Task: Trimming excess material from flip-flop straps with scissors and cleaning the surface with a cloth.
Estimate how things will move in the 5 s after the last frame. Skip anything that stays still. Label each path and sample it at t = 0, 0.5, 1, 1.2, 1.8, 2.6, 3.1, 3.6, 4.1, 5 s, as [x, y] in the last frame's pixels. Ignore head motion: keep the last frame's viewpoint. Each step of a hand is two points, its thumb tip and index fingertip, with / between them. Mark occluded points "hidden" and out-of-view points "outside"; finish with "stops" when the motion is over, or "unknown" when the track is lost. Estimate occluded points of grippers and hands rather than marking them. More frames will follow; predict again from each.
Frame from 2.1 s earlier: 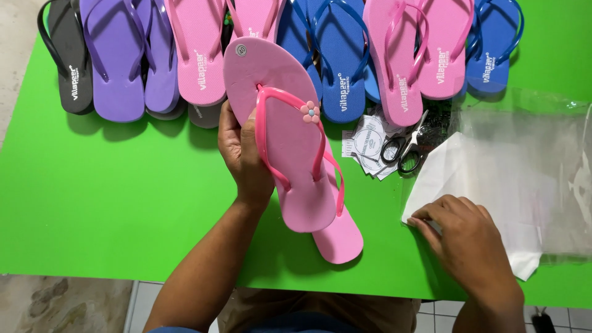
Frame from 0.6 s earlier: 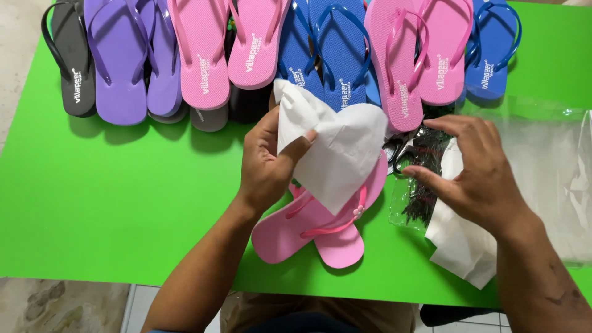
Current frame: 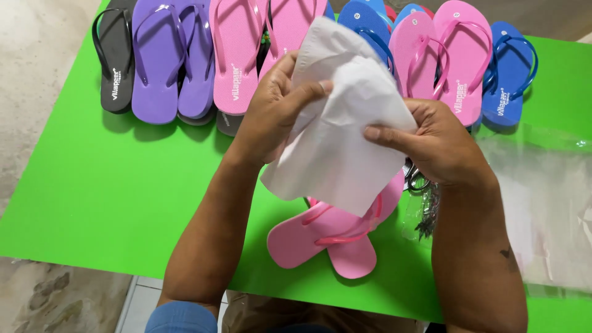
pink flip-flop with pink flower: [331, 220] [331, 220] [331, 220] [331, 220] [331, 220] [337, 216] [311, 225] [366, 131] [370, 124] [386, 115]
pink flip-flop with green flower: [350, 250] [350, 250] [350, 250] [350, 250] [350, 250] [350, 250] [301, 202] [307, 215] stops
white cloth: [340, 128] [369, 113] [375, 145] [391, 122] [371, 127] [449, 98] [456, 94] [480, 86] [424, 114] [454, 91]
left hand: [329, 85]/[327, 62] [322, 85]/[326, 58] [362, 137]/[352, 130] [360, 126]/[355, 118] [351, 109]/[357, 99] [361, 192]/[352, 176] [331, 197]/[339, 179] [347, 98]/[337, 97] [388, 93]/[400, 79] [406, 116]/[402, 80]
right hand: [368, 134]/[363, 129] [407, 108]/[418, 105] [420, 126]/[401, 139] [426, 120]/[438, 51] [339, 158]/[359, 90] [457, 98]/[454, 100] [461, 96]/[462, 91] [471, 90]/[479, 80] [393, 111]/[399, 131] [468, 83]/[447, 89]

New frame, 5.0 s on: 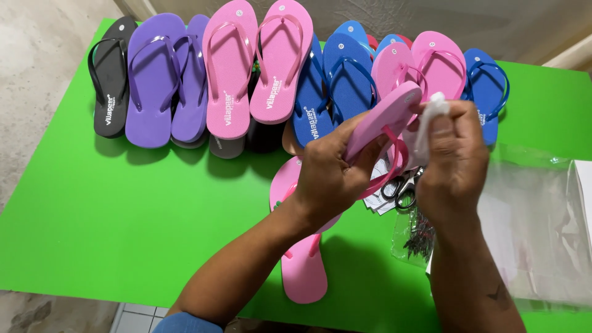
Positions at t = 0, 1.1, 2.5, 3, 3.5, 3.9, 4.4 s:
pink flip-flop with pink flower: [368, 143] [384, 152] [365, 156] [362, 148] [329, 120] [348, 134] [338, 126]
white cloth: [429, 120] [438, 125] [420, 156] [419, 131] [378, 159] [393, 135] [393, 142]
left hand: [387, 143]/[382, 110] [399, 167]/[405, 96] [365, 144]/[383, 129] [358, 136]/[376, 111] [329, 119]/[304, 72] [345, 130]/[330, 83] [333, 134]/[309, 88]
right hand: [440, 115]/[423, 118] [461, 105]/[448, 110] [415, 118]/[402, 138] [432, 103]/[416, 115] [348, 152]/[359, 144] [375, 122]/[387, 119] [380, 129]/[384, 127]

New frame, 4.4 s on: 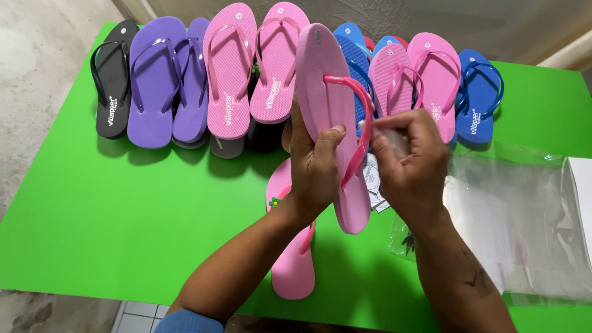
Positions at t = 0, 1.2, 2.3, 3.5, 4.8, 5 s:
pink flip-flop with pink flower: [335, 122] [329, 130] [347, 187] [335, 179] [345, 190] [348, 194]
white cloth: [388, 139] [370, 158] [412, 128] [344, 197] [374, 198] [386, 198]
left hand: [330, 132]/[307, 88] [319, 117]/[315, 110] [327, 156]/[350, 148] [320, 161]/[323, 136] [332, 169]/[340, 137] [344, 178]/[345, 141]
right hand: [376, 126]/[380, 124] [355, 160]/[348, 160] [397, 126]/[402, 119] [348, 204]/[344, 193] [359, 192]/[359, 185] [400, 172]/[368, 168]

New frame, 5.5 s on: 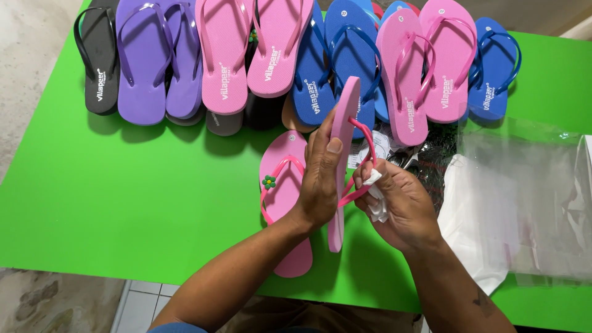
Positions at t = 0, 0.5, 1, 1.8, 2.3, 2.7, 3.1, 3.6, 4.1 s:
pink flip-flop with pink flower: [344, 164] [329, 157] [350, 167] [356, 177] [358, 178] [354, 177] [349, 168] [352, 178] [350, 167]
white cloth: [376, 194] [342, 192] [417, 126] [382, 134] [422, 107] [415, 114] [410, 119] [408, 127] [420, 113]
left hand: [332, 142]/[333, 106] [311, 133]/[310, 111] [338, 144]/[347, 113] [355, 150]/[370, 130] [346, 141]/[368, 142] [344, 139]/[367, 140] [337, 135]/[359, 128] [341, 140]/[367, 143] [331, 132]/[358, 122]
right hand: [376, 164]/[359, 177] [336, 188]/[336, 186] [431, 121]/[429, 115] [372, 127]/[382, 145] [409, 104]/[421, 88] [391, 111]/[413, 104] [378, 117]/[405, 109] [378, 134]/[388, 119] [395, 105]/[415, 105]

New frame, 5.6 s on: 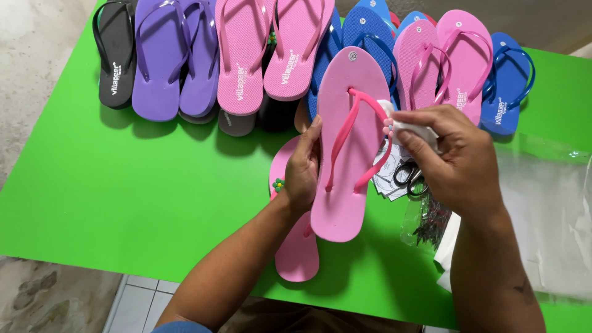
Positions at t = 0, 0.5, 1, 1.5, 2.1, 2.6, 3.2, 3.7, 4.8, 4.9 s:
pink flip-flop with pink flower: [349, 142] [346, 132] [333, 119] [315, 110] [305, 108] [311, 110] [334, 121] [351, 129] [372, 147] [385, 153]
white cloth: [409, 131] [382, 134] [343, 158] [331, 165] [335, 171] [341, 178] [365, 181] [395, 132] [456, 105] [454, 111]
left hand: [317, 119]/[342, 106] [323, 118]/[364, 111] [308, 107]/[356, 96] [280, 107]/[349, 120] [267, 106]/[331, 107] [271, 108]/[327, 100] [294, 117]/[354, 120] [318, 127]/[363, 116] [342, 143]/[346, 122] [352, 147]/[357, 125]
right hand: [398, 134]/[397, 113] [379, 145]/[382, 119] [351, 171]/[340, 149] [344, 179]/[331, 161] [354, 186]/[336, 172] [356, 193]/[337, 179] [359, 188]/[357, 173] [378, 132]/[384, 139] [456, 111]/[447, 95] [445, 102]/[440, 91]

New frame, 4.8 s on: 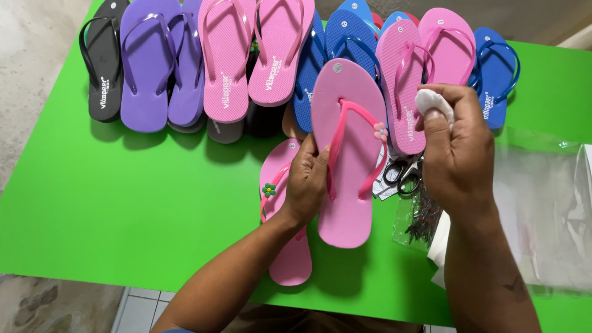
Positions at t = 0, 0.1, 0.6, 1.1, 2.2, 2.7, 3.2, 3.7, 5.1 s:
pink flip-flop with pink flower: [347, 151] [358, 156] [367, 205] [368, 232] stops
pink flip-flop with green flower: [279, 205] [279, 205] [279, 205] [289, 228] [349, 188] [368, 163] [367, 154] [369, 164] [349, 154]
white cloth: [435, 105] [433, 111] [402, 155] [393, 148] [398, 132] [411, 109] [397, 113] [391, 112] [399, 118]
left hand: [328, 146]/[332, 125] [338, 150]/[343, 128] [314, 133]/[312, 127] [306, 142]/[300, 137] [347, 157]/[344, 167] [381, 133]/[378, 129] [379, 123]/[379, 120] [376, 124]/[373, 123] [353, 113]/[353, 108]
right hand: [434, 110]/[425, 95] [423, 102]/[420, 91] [390, 156]/[413, 177] [380, 150]/[390, 158] [378, 127]/[377, 142] [418, 108]/[406, 99] [393, 115]/[402, 151] [393, 116]/[388, 118] [400, 115]/[414, 116]

